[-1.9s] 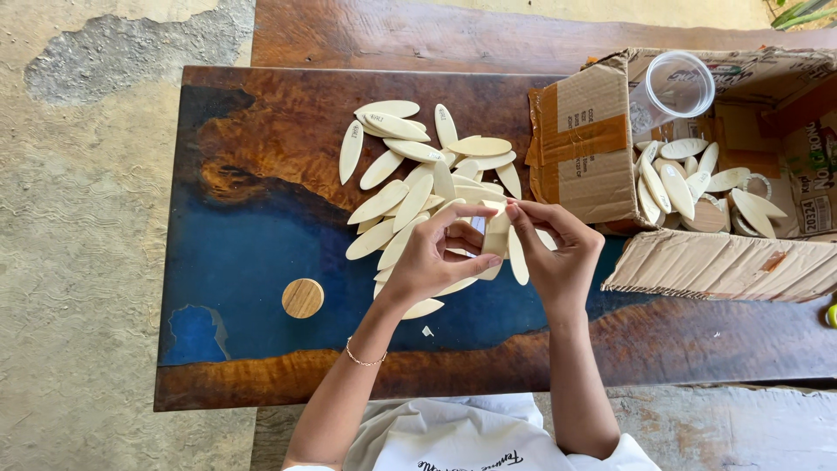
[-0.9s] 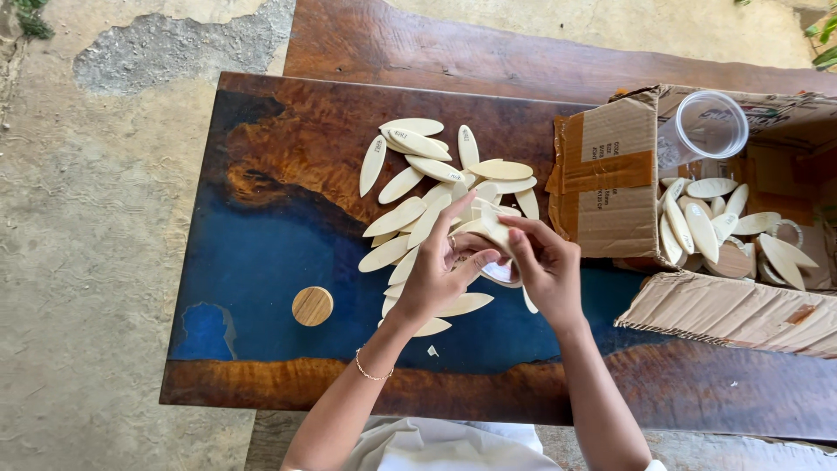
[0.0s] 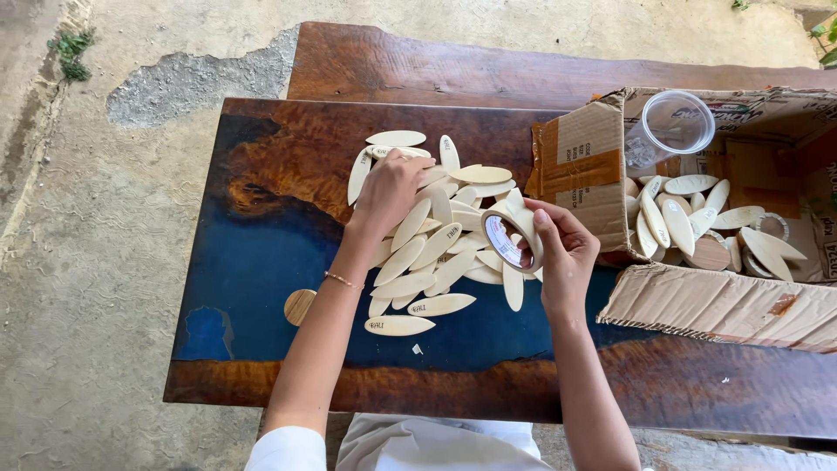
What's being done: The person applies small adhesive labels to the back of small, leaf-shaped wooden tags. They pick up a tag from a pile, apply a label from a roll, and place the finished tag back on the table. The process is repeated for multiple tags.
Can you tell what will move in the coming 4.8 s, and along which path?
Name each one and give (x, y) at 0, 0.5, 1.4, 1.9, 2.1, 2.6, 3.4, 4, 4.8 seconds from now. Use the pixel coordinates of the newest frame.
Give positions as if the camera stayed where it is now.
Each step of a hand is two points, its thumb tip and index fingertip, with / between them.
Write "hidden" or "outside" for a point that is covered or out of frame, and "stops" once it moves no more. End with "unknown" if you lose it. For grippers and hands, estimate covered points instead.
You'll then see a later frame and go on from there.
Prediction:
roll of masking tape: (511, 238) (504, 243) (501, 245) (478, 218) (479, 224) (472, 224) stops
leaf-shaped wooden tag: (426, 174) (442, 206) (454, 216) (428, 193) (435, 198) (458, 219) (444, 221) (444, 223) (458, 228)
left hand: (422, 176)/(434, 167) (444, 215)/(441, 200) (441, 226)/(446, 236) (423, 207)/(422, 210) (429, 214)/(428, 217) (450, 231)/(450, 229) (453, 236)/(446, 209) (452, 235)/(446, 213) (462, 238)/(456, 195)
right hand: (539, 213)/(530, 200) (530, 218)/(522, 205) (483, 236)/(483, 229) (453, 243)/(454, 211) (450, 254)/(456, 218) (476, 224)/(477, 216) (473, 228)/(466, 231) (476, 231)/(474, 233) (504, 226)/(492, 233)

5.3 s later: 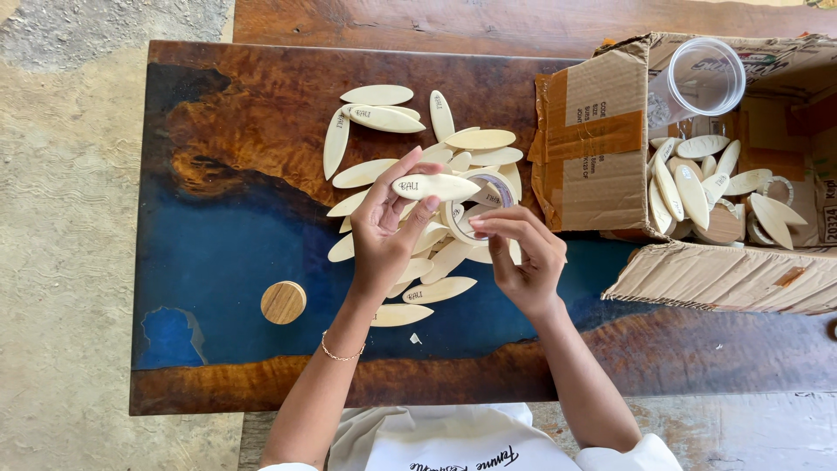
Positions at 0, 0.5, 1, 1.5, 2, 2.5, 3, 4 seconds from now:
leaf-shaped wooden tag: (435, 187) (416, 176) (427, 182) (456, 204) (458, 210) (461, 211) (421, 180) (396, 170)
left hand: (440, 201)/(419, 149) (417, 190)/(393, 139) (428, 197)/(409, 148) (461, 221)/(452, 169) (464, 223)/(464, 177) (466, 224)/(464, 175) (424, 193)/(403, 144) (395, 176)/(372, 140)
right hand: (486, 224)/(470, 227) (429, 292)/(422, 288) (445, 261)/(448, 257) (491, 207)/(495, 199) (486, 207)/(487, 205) (494, 207)/(494, 207) (517, 210)/(505, 213) (453, 238)/(443, 239)

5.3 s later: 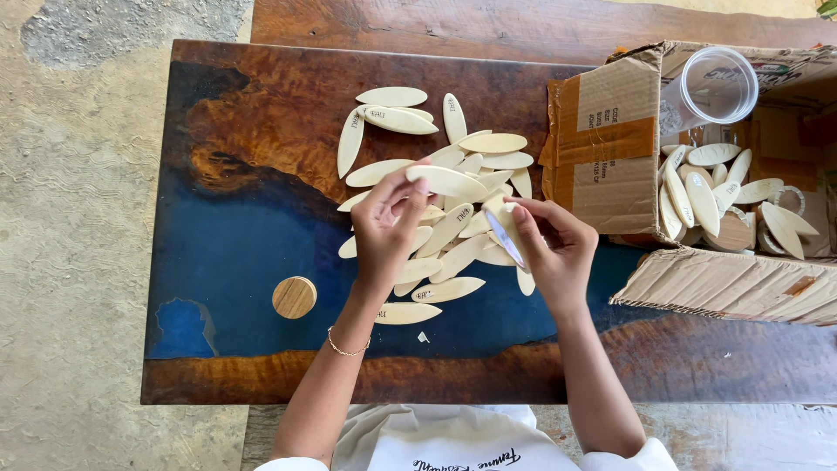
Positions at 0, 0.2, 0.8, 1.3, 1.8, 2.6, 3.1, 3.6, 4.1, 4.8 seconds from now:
roll of masking tape: (507, 233) (502, 249) stops
leaf-shaped wooden tag: (446, 182) (467, 199) (473, 218) (478, 219) (479, 219) (479, 220) (479, 221) (476, 224) (472, 229) (453, 228)
left hand: (429, 184)/(429, 165) (459, 201)/(461, 178) (481, 228)/(496, 209) (479, 226)/(497, 205) (480, 230)/(499, 209) (487, 233)/(504, 214) (486, 233)/(503, 214) (486, 236)/(502, 222) (482, 232)/(496, 218) (449, 232)/(460, 220)
right hand: (516, 214)/(510, 206) (494, 222)/(492, 222) (484, 230)/(490, 231) (492, 221)/(495, 223) (490, 223)/(497, 228) (486, 224)/(494, 227) (489, 224)/(496, 227) (489, 222)/(496, 226) (490, 223)/(495, 224) (481, 246)/(486, 220)

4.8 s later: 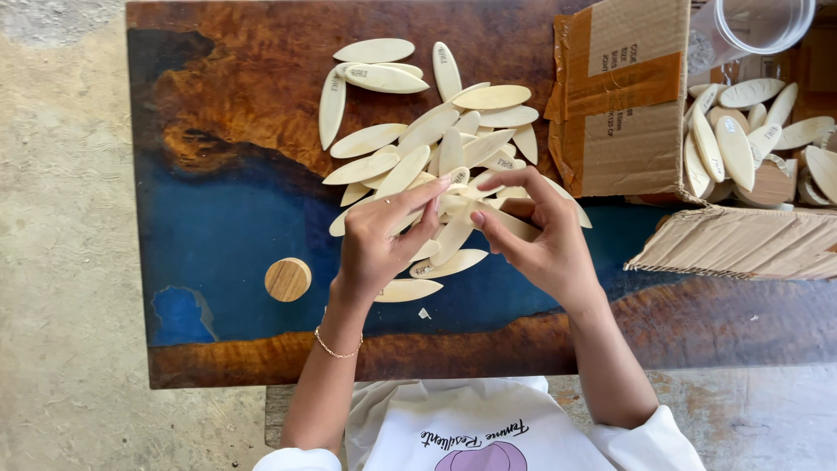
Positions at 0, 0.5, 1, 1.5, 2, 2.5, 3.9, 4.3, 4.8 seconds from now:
roll of masking tape: (505, 220) (506, 195) (482, 220) (483, 226) (490, 233) (496, 235) (491, 231) stops
leaf-shaped wooden tag: (442, 199) (439, 184) (445, 184) (447, 194) (450, 197) (453, 195) stops
left hand: (438, 204)/(449, 190) (435, 191)/(444, 173) (437, 191)/(446, 173) (441, 199)/(452, 184) (454, 204)/(459, 189) (448, 201)/(454, 191) (451, 205)/(456, 197) (451, 205)/(456, 197) (457, 211)/(458, 198)
right hand: (474, 217)/(479, 187) (478, 191)/(487, 175) (474, 209)/(474, 210) (468, 206)/(475, 208) (465, 205)/(473, 204) (472, 210)/(478, 207) (463, 205)/(473, 204) stops

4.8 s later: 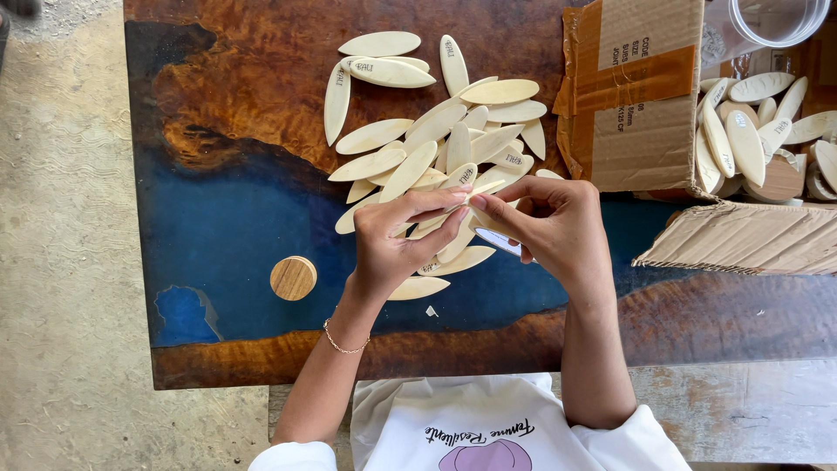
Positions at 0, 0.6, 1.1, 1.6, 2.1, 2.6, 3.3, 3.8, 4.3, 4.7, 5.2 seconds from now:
left hand: (469, 208)/(471, 196) (468, 210)/(469, 197) (468, 208)/(469, 193) (460, 206)/(461, 195) (462, 207)/(463, 194) (462, 207)/(463, 196) (460, 209)/(461, 196) (456, 208)/(452, 185) (460, 201)/(462, 188) (461, 199)/(463, 188) (460, 201)/(465, 195)
right hand: (475, 202)/(485, 201) (473, 205)/(483, 206) (475, 205)/(483, 206) (479, 202)/(484, 196) (479, 201)/(484, 197) (478, 202)/(485, 199) (476, 201)/(483, 198) (476, 205)/(485, 175) (479, 206)/(495, 183) (477, 203)/(482, 201) (475, 198)/(480, 197)

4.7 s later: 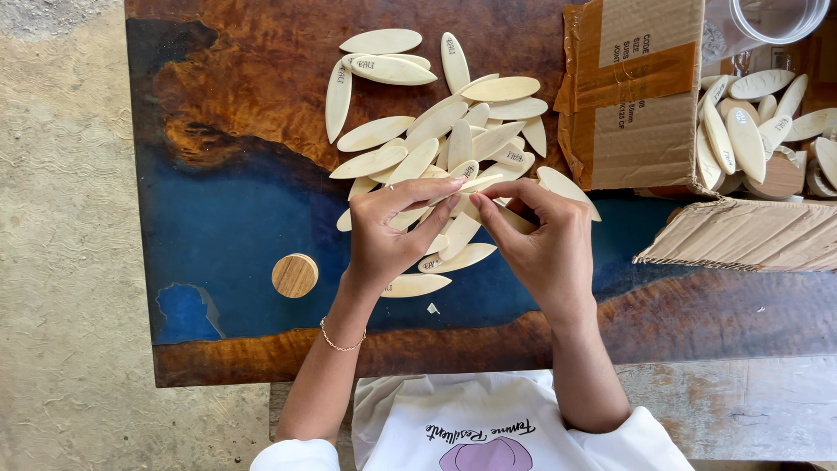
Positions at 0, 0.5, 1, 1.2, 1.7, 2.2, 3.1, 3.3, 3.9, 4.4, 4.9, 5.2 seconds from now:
roll of masking tape: (507, 216) (506, 215) (504, 216) (497, 218) (482, 221) (515, 210) (521, 216) (521, 215) (521, 215) (520, 212) (517, 215) (510, 221)
leaf-shaped wooden tag: (468, 187) (467, 187) (466, 187) (460, 186) (446, 181) (452, 190) (462, 196) (461, 196) (463, 195) (461, 194) (451, 198) (464, 200)
left hand: (461, 196)/(464, 185) (461, 198)/(466, 191) (468, 198)/(465, 196) (459, 192)/(454, 198) (437, 188)/(436, 196) (447, 197)/(446, 200) (455, 203)/(454, 202) (455, 204)/(452, 203) (455, 205)/(455, 206) (452, 202)/(451, 208) (457, 209)/(452, 191) (462, 202)/(469, 198)
right hand: (477, 200)/(483, 198) (475, 195)/(480, 194) (471, 195)/(477, 194) (472, 201)/(471, 193) (473, 228)/(465, 195) (486, 210)/(497, 185) (488, 194)/(497, 201) (487, 195)/(496, 200) (488, 193)/(495, 198) (485, 193)/(519, 160) (486, 197)/(490, 184) (480, 201)/(481, 183)

